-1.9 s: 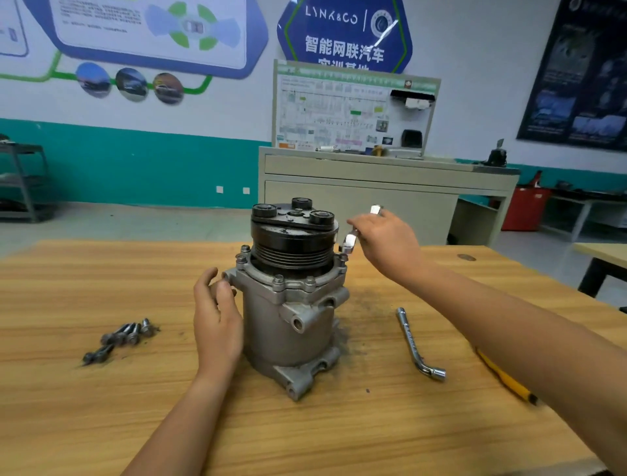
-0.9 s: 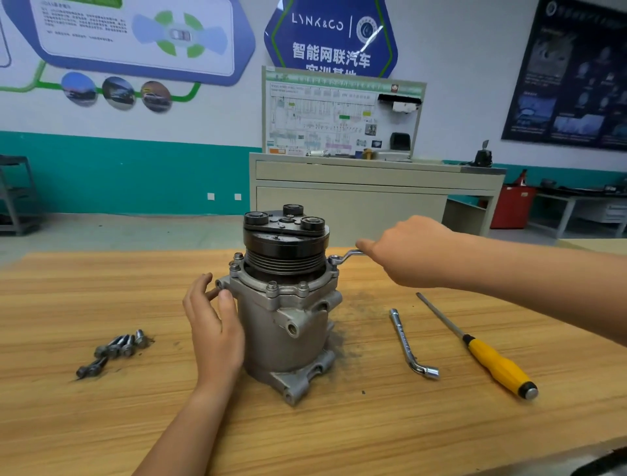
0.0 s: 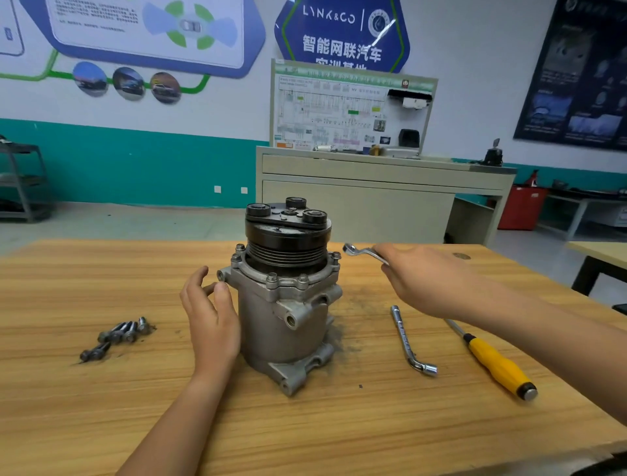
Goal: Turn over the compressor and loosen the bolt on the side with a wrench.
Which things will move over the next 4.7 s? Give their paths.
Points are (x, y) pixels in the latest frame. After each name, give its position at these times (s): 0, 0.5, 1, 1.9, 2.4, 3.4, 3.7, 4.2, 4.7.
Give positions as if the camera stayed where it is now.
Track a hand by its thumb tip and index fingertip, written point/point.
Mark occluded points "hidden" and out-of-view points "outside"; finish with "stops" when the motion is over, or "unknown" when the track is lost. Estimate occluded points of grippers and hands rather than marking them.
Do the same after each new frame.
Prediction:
silver offset ring wrench: (375, 256) (347, 250) (346, 237) (352, 251) (347, 241) (349, 249) (346, 238) (373, 218) (350, 248)
left hand: (215, 286)/(206, 269) (215, 283)/(204, 267) (220, 282)/(208, 266) (218, 282)/(206, 266) (225, 278)/(208, 261) (219, 280)/(203, 262) (214, 279)/(199, 261) (218, 278)/(203, 260) (221, 278)/(208, 262)
right hand: (380, 257)/(366, 245) (369, 254)/(366, 248) (366, 223)/(351, 220) (383, 254)/(374, 250) (366, 232)/(343, 222) (369, 252)/(362, 246) (369, 229)/(346, 224) (369, 222)/(365, 220) (372, 250)/(368, 248)

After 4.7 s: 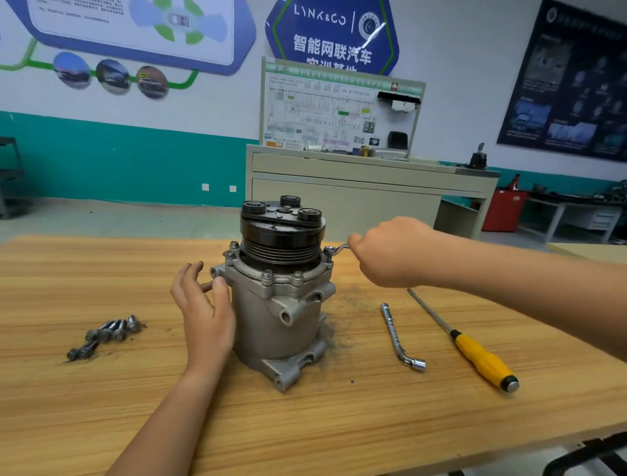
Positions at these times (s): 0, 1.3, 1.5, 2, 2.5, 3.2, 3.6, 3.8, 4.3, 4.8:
silver offset ring wrench: (343, 246) (399, 233) (398, 282) (377, 275) (362, 255) (358, 238) (365, 201) (389, 217) (344, 247) (348, 239)
left hand: (214, 276)/(200, 259) (205, 278)/(194, 263) (203, 279)/(192, 263) (219, 278)/(206, 260) (227, 278)/(214, 256) (272, 298)/(219, 247) (270, 301)/(219, 248) (268, 300)/(219, 247) (268, 299)/(216, 247) (267, 300)/(214, 248)
right hand: (365, 249)/(361, 246) (383, 231)/(384, 256) (383, 275)/(385, 301) (368, 285)/(359, 255) (404, 265)/(381, 249) (387, 232)/(368, 222) (372, 214)/(367, 205) (376, 223)/(368, 196) (362, 252)/(361, 245) (374, 231)/(363, 228)

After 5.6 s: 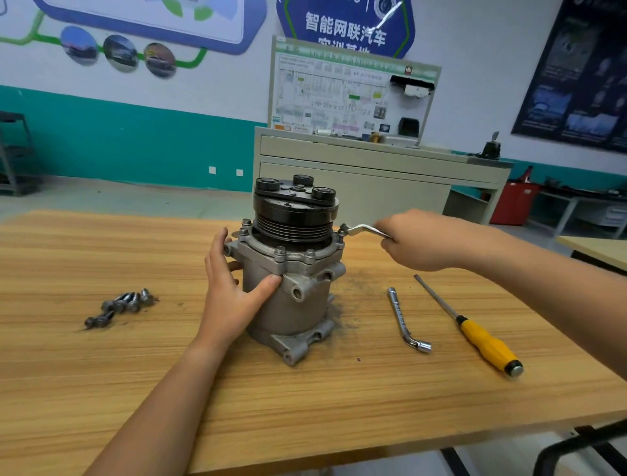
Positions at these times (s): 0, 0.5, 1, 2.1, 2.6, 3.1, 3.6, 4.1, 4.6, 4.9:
silver offset ring wrench: (372, 231) (359, 226) (347, 214) (354, 227) (345, 219) (373, 204) (349, 229) (348, 219) (373, 205) (351, 228)
right hand: (380, 237)/(379, 244) (384, 227)/(389, 233) (359, 204)/(344, 195) (373, 234)/(376, 236) (364, 208)/(343, 201) (391, 217)/(373, 199) (381, 227)/(368, 226) (371, 212)/(352, 204) (386, 217)/(379, 215) (384, 238)/(374, 243)

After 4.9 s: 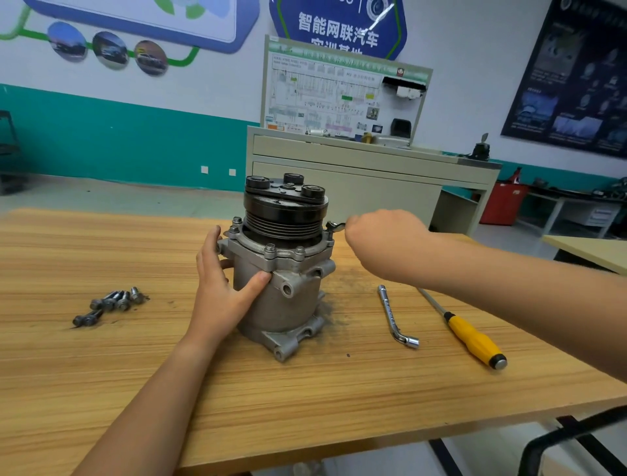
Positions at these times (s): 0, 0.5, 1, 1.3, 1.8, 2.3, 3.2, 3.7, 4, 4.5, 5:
silver offset ring wrench: (340, 226) (345, 220) (362, 178) (350, 227) (346, 222) (380, 218) (370, 276) stops
small steel bolt: (330, 230) (330, 230) (330, 230) (330, 230) (330, 230) (330, 230) (343, 184) (352, 156) (261, 115) (100, 326) hidden
left hand: (267, 271)/(218, 221) (266, 271)/(216, 220) (267, 270)/(218, 220) (267, 273)/(216, 222) (266, 272)/(217, 221) (268, 270)/(217, 219) (341, 220)/(351, 219) (358, 142)/(361, 149) (256, 108)/(256, 96) (102, 329)/(104, 322) (199, 227)/(199, 218)
right hand: (372, 236)/(363, 240) (374, 204)/(349, 201) (364, 193)/(358, 181) (372, 234)/(363, 234) (375, 209)/(351, 208) (379, 200)/(372, 193) (352, 286)/(346, 292) (350, 284)/(343, 292) (352, 285)/(345, 293) (355, 282)/(345, 286) (351, 284)/(342, 288)

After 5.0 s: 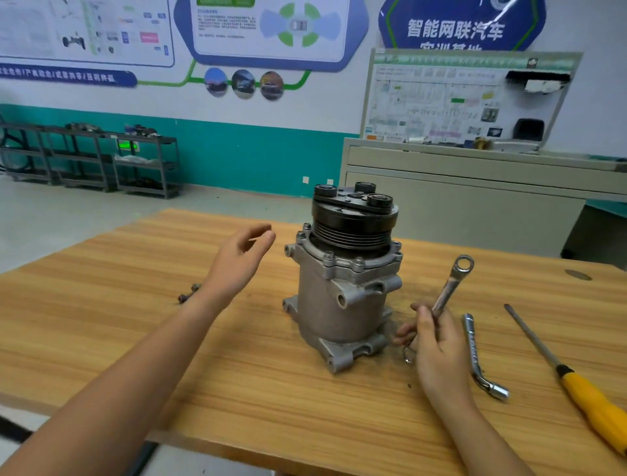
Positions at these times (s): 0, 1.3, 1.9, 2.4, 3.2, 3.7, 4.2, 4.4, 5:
silver offset ring wrench: (441, 302) (448, 283) (418, 261) (408, 257) (422, 249) (474, 211) (425, 264) (421, 262) (412, 241)
left hand: (272, 231)/(274, 223) (317, 272)/(290, 231) (296, 277)/(293, 252) (293, 275)/(295, 251) (293, 277)/(295, 254) (295, 278)/(294, 253) (294, 280)/(295, 253) (295, 280)/(295, 253) (293, 275)/(294, 252)
right hand: (419, 306)/(407, 309) (437, 289)/(421, 257) (456, 276)/(427, 250) (445, 272)/(422, 230) (458, 245)/(431, 231) (461, 227)/(456, 205) (470, 278)/(435, 255) (436, 271)/(435, 255) (440, 248)/(421, 233)

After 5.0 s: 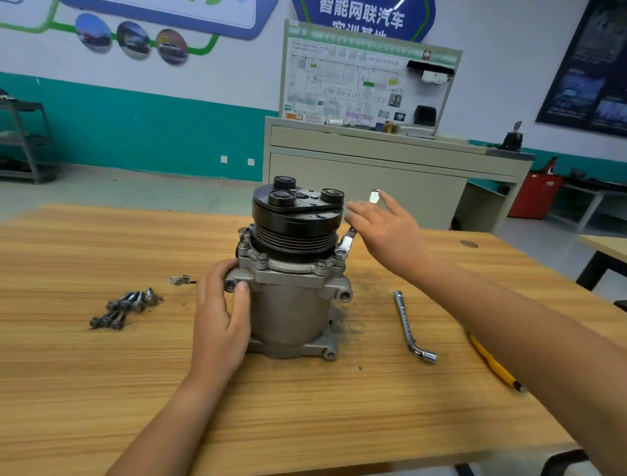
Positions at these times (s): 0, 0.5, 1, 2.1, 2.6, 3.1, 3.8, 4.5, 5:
silver offset ring wrench: (353, 232) (380, 250) (365, 253) (370, 253) (355, 230) (385, 264) (356, 262) (347, 244) (353, 233)
grey compressor with black pulley: (292, 270) (292, 270) (294, 271) (293, 270) (292, 270) (293, 270) (296, 269) (301, 256) (301, 254)
left hand: (241, 281)/(238, 256) (243, 283)/(238, 255) (243, 284)/(240, 256) (245, 283)/(237, 253) (246, 281)/(236, 253) (246, 278)/(237, 256) (294, 300)/(236, 252) (303, 280)/(248, 240) (296, 285)/(246, 237)
right hand: (378, 237)/(361, 224) (394, 259)/(370, 227) (385, 268)/(371, 236) (396, 261)/(386, 261) (383, 232)/(364, 222) (370, 266)/(359, 255) (379, 275)/(360, 261) (375, 255)/(357, 234) (380, 233)/(358, 223)

